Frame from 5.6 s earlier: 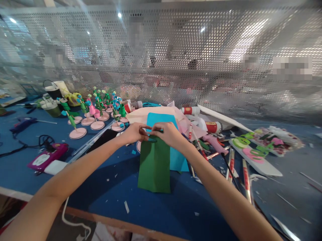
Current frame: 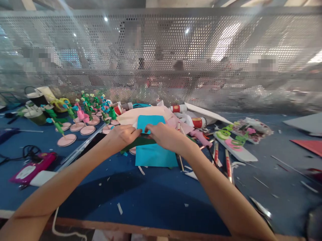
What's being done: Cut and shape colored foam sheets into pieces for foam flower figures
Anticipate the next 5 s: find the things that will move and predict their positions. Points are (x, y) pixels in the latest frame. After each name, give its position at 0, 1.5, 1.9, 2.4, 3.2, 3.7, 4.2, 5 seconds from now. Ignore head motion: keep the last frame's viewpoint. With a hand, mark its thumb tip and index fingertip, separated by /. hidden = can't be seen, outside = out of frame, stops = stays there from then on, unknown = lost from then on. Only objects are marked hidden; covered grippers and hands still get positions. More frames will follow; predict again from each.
green foam sheet: (139, 141) (127, 131) (132, 136) (134, 143) (135, 144) (133, 147) (132, 155) (129, 155)
left hand: (138, 134)/(138, 134) (124, 115)/(125, 114) (121, 115)/(121, 120) (124, 127)/(124, 123) (123, 126)/(121, 124) (127, 128)/(122, 124) (128, 134)/(128, 122) (126, 131)/(127, 123)
right hand: (149, 135)/(147, 134) (140, 132)/(143, 110) (134, 134)/(135, 135) (134, 138)/(136, 140) (136, 137)/(136, 140) (137, 133)/(138, 134) (126, 124)/(130, 126) (126, 126)/(129, 130)

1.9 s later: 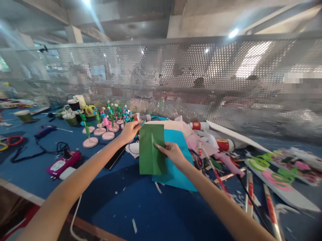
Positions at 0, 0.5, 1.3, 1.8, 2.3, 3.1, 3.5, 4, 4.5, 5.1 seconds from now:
green foam sheet: (152, 149) (152, 156) (152, 157) (150, 160) (149, 169) (146, 168) (144, 169) (143, 177) (138, 173) (137, 174)
left hand: (143, 126)/(142, 132) (143, 138)/(143, 134) (142, 138)/(140, 135) (146, 140)/(141, 135) (147, 146)/(148, 134) (145, 143)/(147, 135) (147, 145)/(147, 135) (147, 147)/(156, 140) (143, 146)/(154, 131) (147, 143)/(155, 135)
right hand: (155, 147)/(154, 148) (153, 152)/(153, 153) (155, 151)/(153, 153) (156, 147)/(156, 148) (147, 136)/(150, 138) (146, 137)/(148, 142) (149, 145)/(149, 143) (152, 143)/(150, 145) (154, 141)/(151, 141) (155, 141)/(152, 141)

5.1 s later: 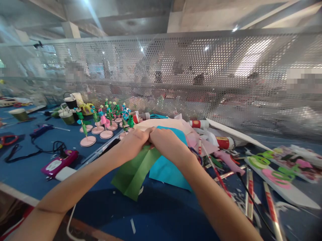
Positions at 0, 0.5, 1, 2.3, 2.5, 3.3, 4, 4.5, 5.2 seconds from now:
green foam sheet: (135, 172) (136, 163) (136, 150) (157, 166) (156, 165) stops
left hand: (145, 140)/(155, 132) (142, 136)/(151, 123) (143, 132)/(149, 119) (147, 131)/(149, 133) (150, 134)/(151, 132) (146, 139)/(152, 133) (146, 135)/(152, 131) (146, 134)/(150, 130) (147, 135)/(149, 132)
right hand: (154, 138)/(151, 139) (152, 134)/(150, 134) (152, 133)/(150, 134) (156, 142)/(165, 144) (156, 141)/(166, 143) (156, 141)/(166, 143) (155, 140)/(167, 141) (155, 141)/(167, 141) (156, 141)/(164, 142)

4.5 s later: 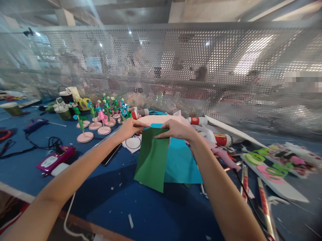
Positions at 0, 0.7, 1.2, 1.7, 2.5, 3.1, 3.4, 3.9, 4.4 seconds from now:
left hand: (144, 130)/(149, 126) (145, 132)/(148, 128) (145, 135)/(146, 131) (144, 133)/(147, 133) (145, 135)/(144, 133) (146, 138)/(147, 126) stops
right hand: (154, 138)/(166, 138) (154, 138)/(163, 139) (153, 139)/(165, 138) (153, 140)/(166, 138) (152, 141)/(164, 139) (149, 130)/(167, 134) (154, 122)/(160, 132) (144, 131)/(146, 135) (143, 128)/(145, 131)

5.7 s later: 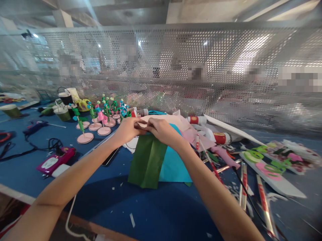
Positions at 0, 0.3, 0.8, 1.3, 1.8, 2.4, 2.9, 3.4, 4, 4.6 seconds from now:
green foam sheet: (147, 161) (146, 160) (144, 157) (144, 157) (143, 156) (143, 155) (142, 152) (143, 150) (145, 151) (142, 157)
left hand: (145, 134)/(147, 125) (145, 134)/(146, 123) (144, 134)/(146, 125) (144, 134)/(145, 125) (143, 134)/(146, 128) (143, 135)/(146, 127) (143, 134)/(145, 128) (142, 134)/(144, 128) (143, 132)/(146, 128) (143, 142)/(148, 135)
right hand: (145, 127)/(148, 131) (143, 126)/(147, 133) (145, 128)/(148, 133) (144, 126)/(151, 132) (144, 128)/(151, 132) (145, 129)/(152, 131) (146, 126)/(152, 131) (146, 128)/(150, 130) (148, 125)/(152, 129) (154, 141)/(154, 138)

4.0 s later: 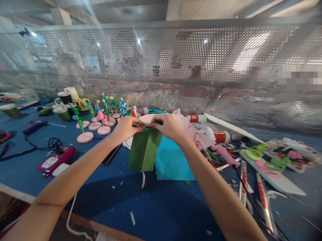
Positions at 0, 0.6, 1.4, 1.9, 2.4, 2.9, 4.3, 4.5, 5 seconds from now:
green foam sheet: (145, 150) (142, 156) (136, 149) (138, 151) (132, 151) (130, 148) (135, 147) (134, 147) (137, 149)
left hand: (143, 131)/(146, 127) (143, 141)/(148, 133) (140, 132)/(145, 122) (140, 131)/(144, 125) (137, 130)/(142, 127) (139, 131)/(142, 124) (137, 136)/(143, 127) (138, 137)/(143, 126) (137, 136)/(145, 129)
right hand: (148, 124)/(152, 128) (154, 140)/(154, 137) (153, 128)/(153, 130) (150, 131)/(148, 128) unknown

